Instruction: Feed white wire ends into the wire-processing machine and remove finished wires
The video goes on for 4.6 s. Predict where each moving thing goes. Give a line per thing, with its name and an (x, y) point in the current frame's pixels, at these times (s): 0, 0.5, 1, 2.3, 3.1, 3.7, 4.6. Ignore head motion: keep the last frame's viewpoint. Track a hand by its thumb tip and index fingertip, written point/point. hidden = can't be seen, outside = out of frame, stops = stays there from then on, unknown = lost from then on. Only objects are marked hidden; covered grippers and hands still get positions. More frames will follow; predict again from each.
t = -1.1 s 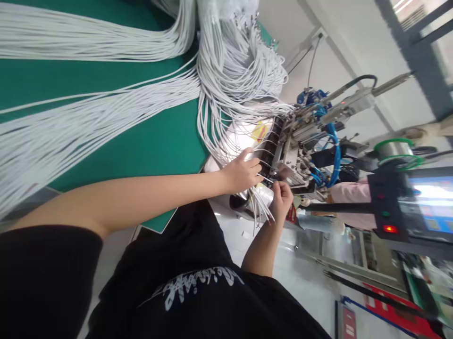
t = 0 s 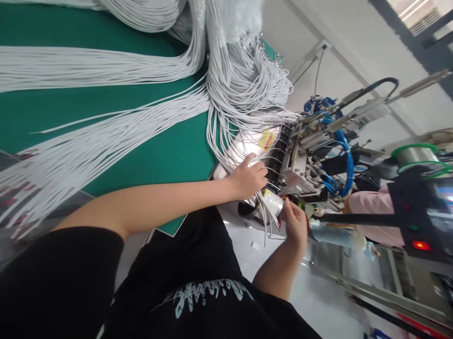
bunch of white wires: (258, 194) (258, 192) (259, 206) (259, 196) (259, 195) (259, 196) (256, 194)
single white wire: hidden (271, 211) (288, 205) (277, 187) (276, 186) (274, 186) hidden
left hand: (255, 183)/(260, 181) (254, 184)/(260, 178) (272, 196)/(278, 200) (262, 179)/(266, 182) (262, 178)/(265, 181) (259, 180)/(264, 181) (253, 184)/(263, 178)
right hand: (286, 200)/(281, 211) (274, 231)/(274, 232) (302, 208)/(302, 208) (283, 191)/(283, 192) (282, 190)/(282, 194) unknown

